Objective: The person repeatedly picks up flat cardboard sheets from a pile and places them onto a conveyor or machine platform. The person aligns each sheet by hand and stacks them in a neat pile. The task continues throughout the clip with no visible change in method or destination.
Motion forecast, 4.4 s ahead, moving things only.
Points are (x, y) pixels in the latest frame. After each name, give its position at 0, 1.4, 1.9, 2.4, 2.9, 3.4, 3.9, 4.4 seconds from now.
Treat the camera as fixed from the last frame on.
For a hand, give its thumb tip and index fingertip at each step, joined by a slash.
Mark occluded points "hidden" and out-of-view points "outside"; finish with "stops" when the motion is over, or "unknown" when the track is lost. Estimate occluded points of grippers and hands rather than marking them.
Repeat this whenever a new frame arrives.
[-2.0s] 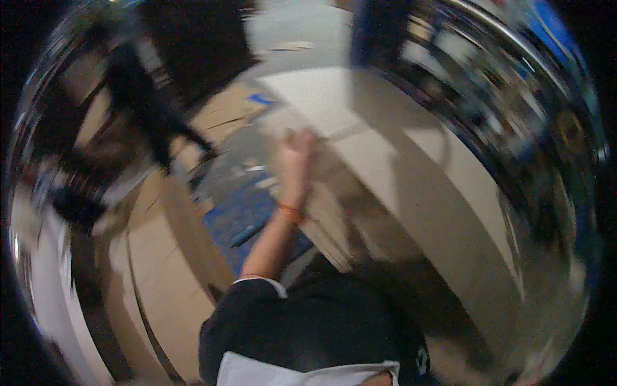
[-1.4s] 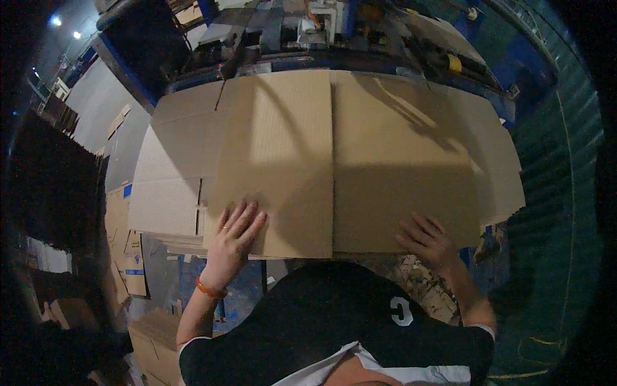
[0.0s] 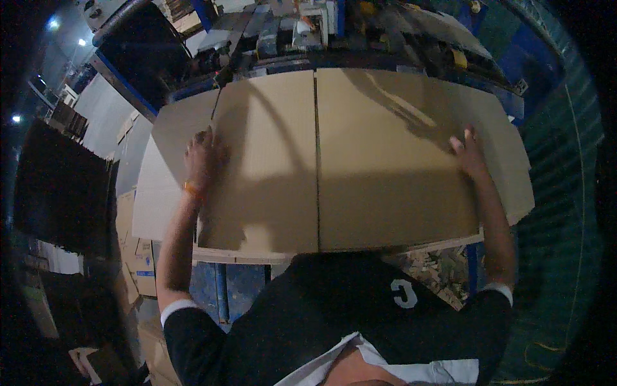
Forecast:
flat brown cardboard sheet: (333, 162) (287, 42) hidden hidden hidden hidden hidden hidden
flat brown cardboard sheet: hidden (267, 162) (252, 172) (330, 187) (341, 178) (334, 111) (335, 55) hidden
flat brown cardboard sheet: hidden hidden hidden hidden hidden (336, 203) (336, 203) (343, 181)
left hand: (225, 143)/(215, 129) (193, 165)/(155, 177) (165, 186)/(144, 206) (164, 232)/(160, 221) (257, 248)/(277, 228) (258, 165)/(266, 135) (184, 178)/(160, 171) (118, 226)/(100, 228)
right hand: (455, 138)/(460, 130) (380, 113)/(380, 95) (379, 120)/(380, 100) (527, 232)/(538, 221) (429, 262)/(420, 247) (416, 169)/(414, 134) (471, 166)/(482, 150) (527, 184)/(534, 183)

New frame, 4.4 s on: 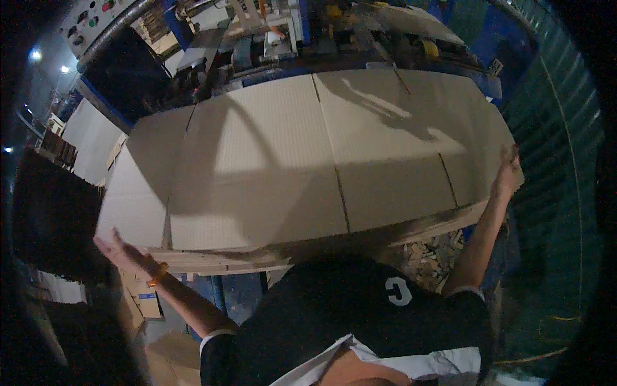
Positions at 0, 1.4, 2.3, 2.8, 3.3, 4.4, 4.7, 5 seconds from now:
flat brown cardboard sheet: (313, 162) (309, 156) (316, 59) hidden hidden hidden hidden hidden
flat brown cardboard sheet: hidden hidden (333, 154) (327, 154) (316, 154) (318, 170) (315, 162) (309, 114)
left hand: (112, 229)/(96, 234) (245, 226)/(255, 201) (201, 146)/(183, 128) (129, 219)/(113, 224) (106, 210)/(99, 197) (243, 251)/(260, 231) (241, 237)/(254, 219) (240, 172)/(242, 147)
right hand: (508, 151)/(515, 151) (395, 221)/(387, 193) (405, 113)/(411, 103) (496, 167)/(504, 169) (528, 149)/(534, 149) (388, 244)/(371, 237) (392, 236)/(384, 207) (376, 168)/(371, 132)

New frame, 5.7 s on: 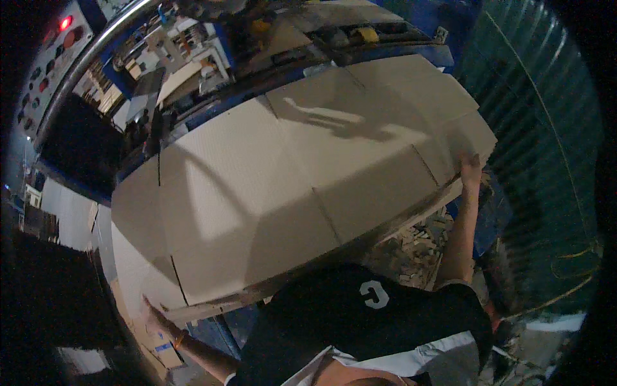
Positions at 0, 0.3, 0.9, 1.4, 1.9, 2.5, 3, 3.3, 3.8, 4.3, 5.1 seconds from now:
flat brown cardboard sheet: (294, 174) (275, 184) (282, 191) (263, 159) (253, 106) hidden hidden hidden hidden hidden hidden
flat brown cardboard sheet: hidden hidden hidden (289, 245) (289, 245) (289, 178) (258, 189) (265, 206) (268, 182) (241, 109) hidden
flat brown cardboard sheet: hidden hidden hidden hidden hidden hidden hidden hidden hidden (280, 190) (264, 190)
left hand: (140, 292)/(133, 292) (118, 297)/(114, 302) (212, 291)/(207, 273) (211, 253)/(214, 227) (182, 174)/(164, 154) (141, 293)/(134, 301) (102, 302)/(98, 292) (148, 310)/(137, 301) (216, 277)/(224, 252) (193, 165)/(181, 139) (104, 307)/(96, 311)
right hand: (463, 150)/(476, 150) (471, 136)/(479, 134) (396, 237)/(386, 234) (365, 194)/(351, 163) (314, 115)/(312, 92) (461, 140)/(480, 141) (486, 127)/(489, 122) (463, 185)/(474, 166) (370, 226)/(355, 208) (310, 127)/(306, 101) (489, 143)/(492, 138)

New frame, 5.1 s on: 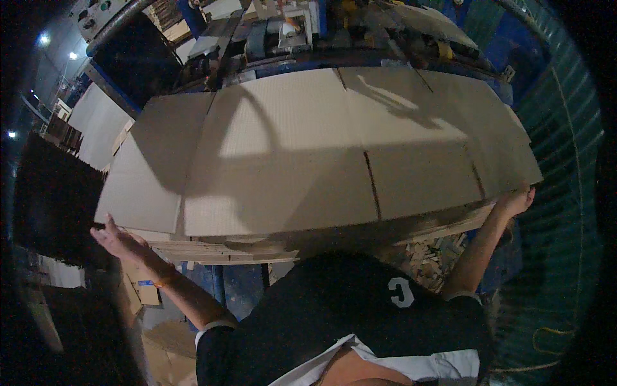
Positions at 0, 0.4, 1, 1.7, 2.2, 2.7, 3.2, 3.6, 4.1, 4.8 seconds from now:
flat brown cardboard sheet: (323, 150) (332, 166) (321, 143) (326, 54) hidden hidden hidden hidden hidden hidden
flat brown cardboard sheet: hidden hidden hidden (341, 152) (331, 154) (329, 163) (324, 155) (325, 119) (328, 51) hidden
flat brown cardboard sheet: hidden hidden hidden hidden hidden hidden hidden (332, 208) (332, 208) (330, 155)
left hand: (108, 221)/(97, 224) (142, 236)/(140, 232) (243, 222)/(258, 197) (226, 113)/(209, 91) (124, 225)/(120, 228) (151, 224)/(143, 215) (242, 236)/(257, 209) (247, 189)/(257, 161) (191, 150)/(168, 135) (94, 220)/(88, 216)
right hand: (526, 184)/(530, 181) (520, 218)/(532, 207) (413, 216)/(406, 193) (410, 115)/(415, 94) (508, 178)/(518, 178) (513, 205)/(526, 197) (402, 229)/(392, 216) (406, 183)/(402, 148) (438, 140)/(450, 118) (525, 182)/(526, 181)

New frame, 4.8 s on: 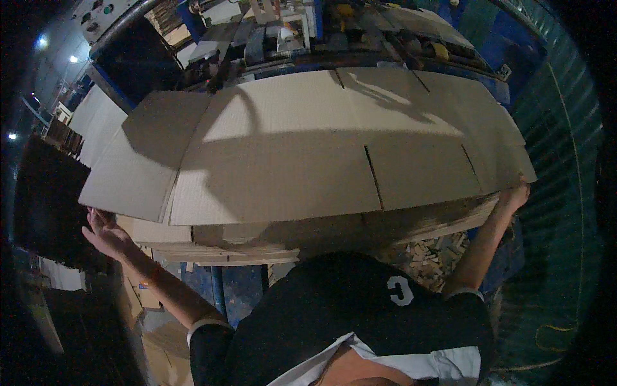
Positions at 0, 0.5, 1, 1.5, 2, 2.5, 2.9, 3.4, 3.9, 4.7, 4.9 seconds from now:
flat brown cardboard sheet: (323, 145) (324, 160) (319, 153) (320, 97) (324, 48) hidden hidden hidden hidden hidden hidden
flat brown cardboard sheet: hidden hidden hidden (336, 160) (336, 160) (328, 149) (316, 149) (323, 159) (325, 158) (323, 146) (324, 149)
left hand: (93, 215)/(87, 212) (163, 228)/(157, 214) (250, 230)/(268, 207) (261, 147)/(262, 117) (161, 191)/(137, 191) (128, 213)/(119, 212) (100, 200)/(84, 187) (141, 216)/(132, 205) (245, 233)/(261, 211) (205, 132)/(205, 139) (206, 133)/(205, 139)
right hand: (523, 174)/(524, 174) (513, 194)/(520, 186) (402, 228)/(391, 212) (382, 145)/(377, 117) (473, 158)/(493, 151) (506, 150)/(523, 149) (501, 174)/(509, 173) (533, 188)/(549, 182) (412, 225)/(401, 217) (443, 112)/(444, 109) (443, 117)/(447, 117)

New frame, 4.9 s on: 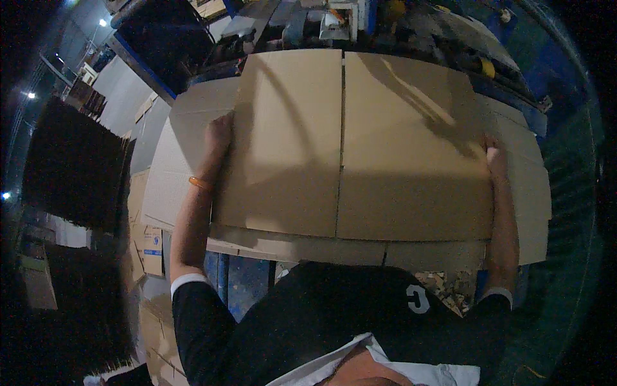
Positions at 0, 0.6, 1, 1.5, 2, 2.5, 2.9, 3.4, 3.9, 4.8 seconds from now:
flat brown cardboard sheet: (355, 150) (361, 147) (363, 149) (364, 152) (363, 153) (363, 155) (360, 141) (348, 128) (352, 77) hidden
flat brown cardboard sheet: (352, 251) (352, 251) (352, 251) (352, 251) (352, 251) (352, 251) (352, 251) (352, 251) (352, 251) (348, 169)
left hand: (231, 114)/(230, 119) (217, 118)/(219, 122) (220, 119)/(221, 121) (224, 117)/(224, 122) (227, 118)/(226, 121) (272, 165)/(264, 138) (276, 211)/(274, 172) (257, 197)/(253, 171) (261, 114)/(261, 101) (128, 208)/(125, 206)
right hand: (481, 140)/(485, 140) (480, 132)/(473, 140) (478, 131)/(471, 132) (478, 120)/(469, 125) (481, 120)/(477, 123) (469, 187)/(477, 158) (439, 237)/(445, 191) (434, 209)/(430, 180) (427, 127)/(421, 106) (543, 226)/(547, 221)

